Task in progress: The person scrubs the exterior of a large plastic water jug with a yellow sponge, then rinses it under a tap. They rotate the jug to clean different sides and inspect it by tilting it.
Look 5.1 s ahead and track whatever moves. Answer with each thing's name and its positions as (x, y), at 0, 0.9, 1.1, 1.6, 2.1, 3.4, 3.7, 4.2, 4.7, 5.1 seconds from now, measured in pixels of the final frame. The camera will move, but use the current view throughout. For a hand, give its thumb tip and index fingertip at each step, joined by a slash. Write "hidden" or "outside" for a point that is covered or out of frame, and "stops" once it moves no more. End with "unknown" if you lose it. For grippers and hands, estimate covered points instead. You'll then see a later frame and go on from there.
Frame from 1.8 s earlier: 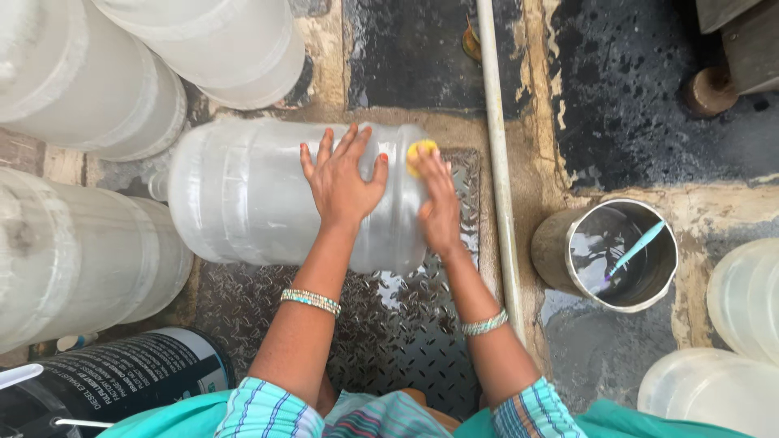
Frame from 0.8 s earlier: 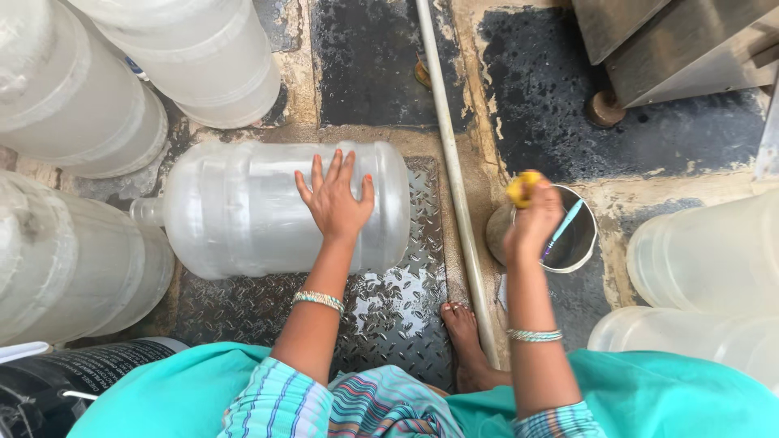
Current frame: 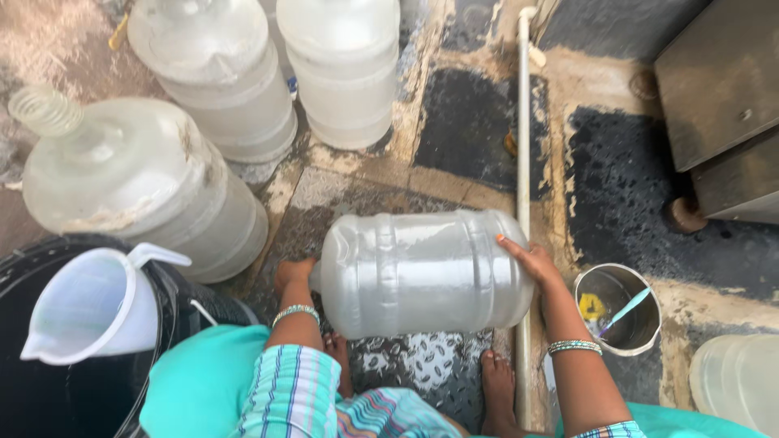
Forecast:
large clear plastic water jug: (424, 273) (560, 103) (480, 213) (552, 66) (498, 160) (457, 259) (515, 94) (502, 151) (485, 142) (533, 117)
left hand: (314, 254)/(293, 268) (301, 118)/(307, 130) (323, 171)/(320, 189) (267, 114)/(267, 113) (304, 130)/(321, 163) (313, 180)/(302, 217) (265, 117)/(260, 111) (292, 131)/(296, 147) (281, 141)/(275, 137) (248, 105)/(252, 121)
right hand: (501, 241)/(519, 248) outside (621, 182)/(613, 204) outside/(773, 118) (679, 162)/(654, 164) (576, 206)/(568, 224) (736, 171)/(685, 139) (725, 174)/(657, 151) (678, 186)/(647, 165) (754, 180)/(695, 133)

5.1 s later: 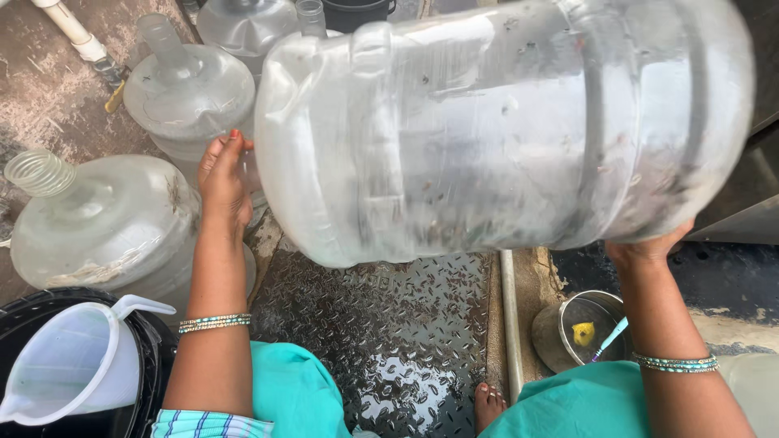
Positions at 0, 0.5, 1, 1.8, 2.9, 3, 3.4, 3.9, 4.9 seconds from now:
large clear plastic water jug: (493, 131) (446, 247) (491, 129) (464, 131) (475, 128) (489, 111) (471, 154) (463, 168) (446, 255)
left hand: (238, 132)/(242, 146) (305, 199)/(300, 226) (239, 134)/(244, 137) (257, 158)/(251, 149) (263, 159)/(259, 152) (242, 140)/(241, 139) (254, 144)/(270, 163) (276, 159)/(273, 157) (304, 193)/(298, 222)
right hand: (690, 178)/(641, 140) (558, 200)/(552, 213) (701, 181)/(644, 136) (624, 194)/(617, 166) (658, 179)/(636, 151) (707, 179)/(658, 140) (658, 176)/(613, 159) (614, 187)/(601, 178) (562, 216)/(558, 233)

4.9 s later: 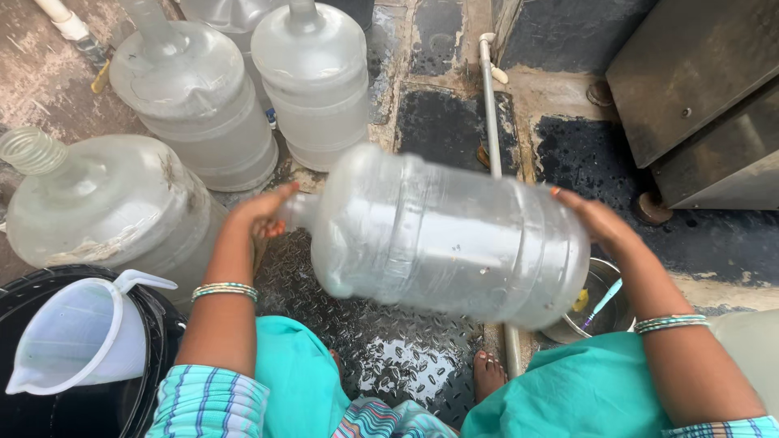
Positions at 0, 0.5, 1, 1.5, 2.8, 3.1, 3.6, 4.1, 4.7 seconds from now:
large clear plastic water jug: (444, 237) (500, 130) (451, 254) (517, 104) (493, 123) (444, 227) (474, 120) (449, 186) (470, 134)
left hand: (298, 178)/(293, 209) (225, 118)/(238, 128) (311, 197)/(301, 233) (250, 113)/(250, 117) (228, 114)/(246, 113) (293, 172)/(298, 217) (214, 112)/(226, 111) (272, 155)/(284, 184) (215, 108)/(226, 109)
right hand: (561, 193)/(557, 211) (727, 165)/(664, 114) (556, 198)/(549, 215) (728, 157)/(678, 119) (699, 168)/(662, 125) (573, 183)/(561, 195) (707, 170)/(677, 120) (606, 170)/(577, 172) (681, 160)/(647, 121)

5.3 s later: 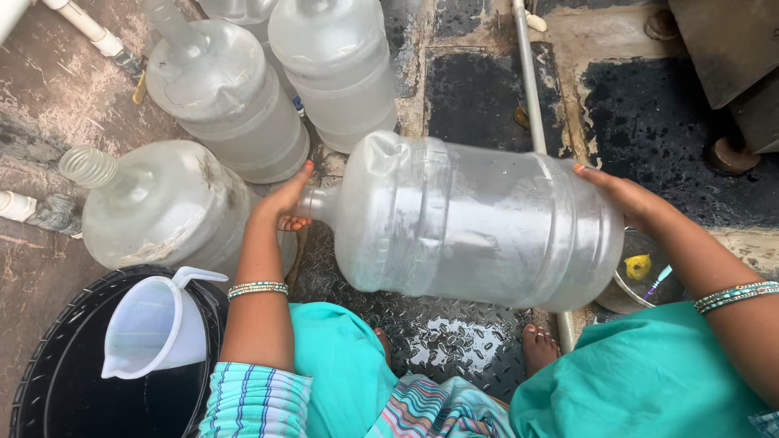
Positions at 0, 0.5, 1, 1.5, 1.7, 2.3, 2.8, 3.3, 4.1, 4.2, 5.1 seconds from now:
large clear plastic water jug: (472, 224) (499, 88) (464, 196) (473, 74) (473, 107) (468, 206) (484, 109) (462, 234) (480, 98) (468, 151) (498, 108)
left hand: (311, 161)/(315, 202) (207, 101)/(235, 94) (301, 155)/(308, 195) (221, 103)/(216, 95) (217, 102)/(219, 102) (310, 161)/(305, 179) (207, 107)/(218, 112) (314, 174)/(307, 206) (239, 119)/(263, 129) (272, 135)/(292, 163) (232, 120)/(259, 133)
right hand: (584, 163)/(571, 169) (747, 117)/(723, 68) (603, 151)/(602, 165) (741, 119)/(704, 77) (753, 124)/(702, 80) (598, 157)/(594, 170) (754, 126)/(687, 84) (581, 168)/(577, 190) (736, 123)/(661, 102) (679, 131)/(622, 134) (759, 117)/(684, 84)

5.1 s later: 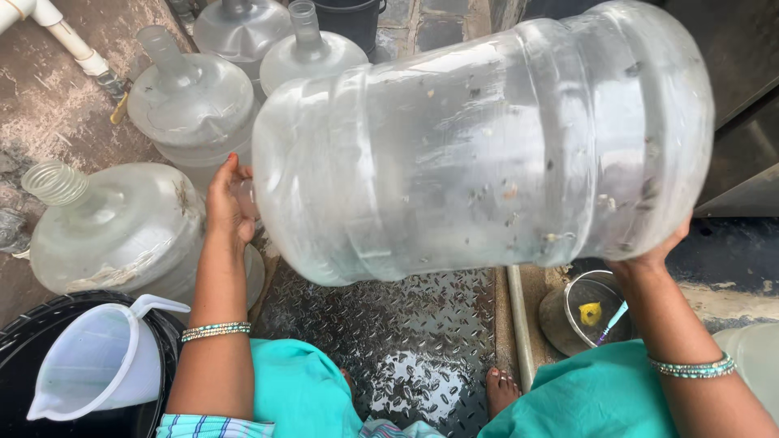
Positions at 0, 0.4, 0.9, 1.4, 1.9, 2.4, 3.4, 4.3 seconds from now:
large clear plastic water jug: (477, 156) (439, 263) (480, 136) (440, 254) (488, 131) (438, 261) (441, 197) (459, 155)
left hand: (232, 152)/(256, 165) (286, 198)/(288, 235) (209, 132)/(235, 142) (305, 200)/(303, 224) (237, 139)/(241, 148) (302, 201)/(296, 233) (253, 167)/(272, 191) (224, 138)/(234, 149)
right hand: (680, 174)/(624, 145) (549, 210)/(537, 215) (686, 167)/(646, 127) (553, 208)/(538, 213) (694, 180)/(654, 140) (548, 209)/(536, 215) (603, 183)/(570, 185) (645, 166)/(604, 144)

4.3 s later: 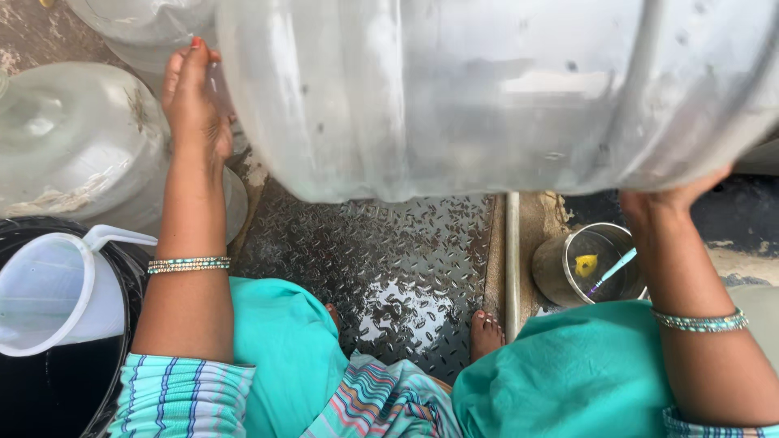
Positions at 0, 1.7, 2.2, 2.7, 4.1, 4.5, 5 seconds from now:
large clear plastic water jug: (493, 85) (461, 121) (438, 121) hidden (409, 131) (436, 178) (391, 125)
left hand: (195, 41)/(210, 58) (226, 65)/(233, 57) (167, 47)/(166, 28) unknown
right hand: (725, 115)/(670, 84) (694, 119)/(666, 119) unknown

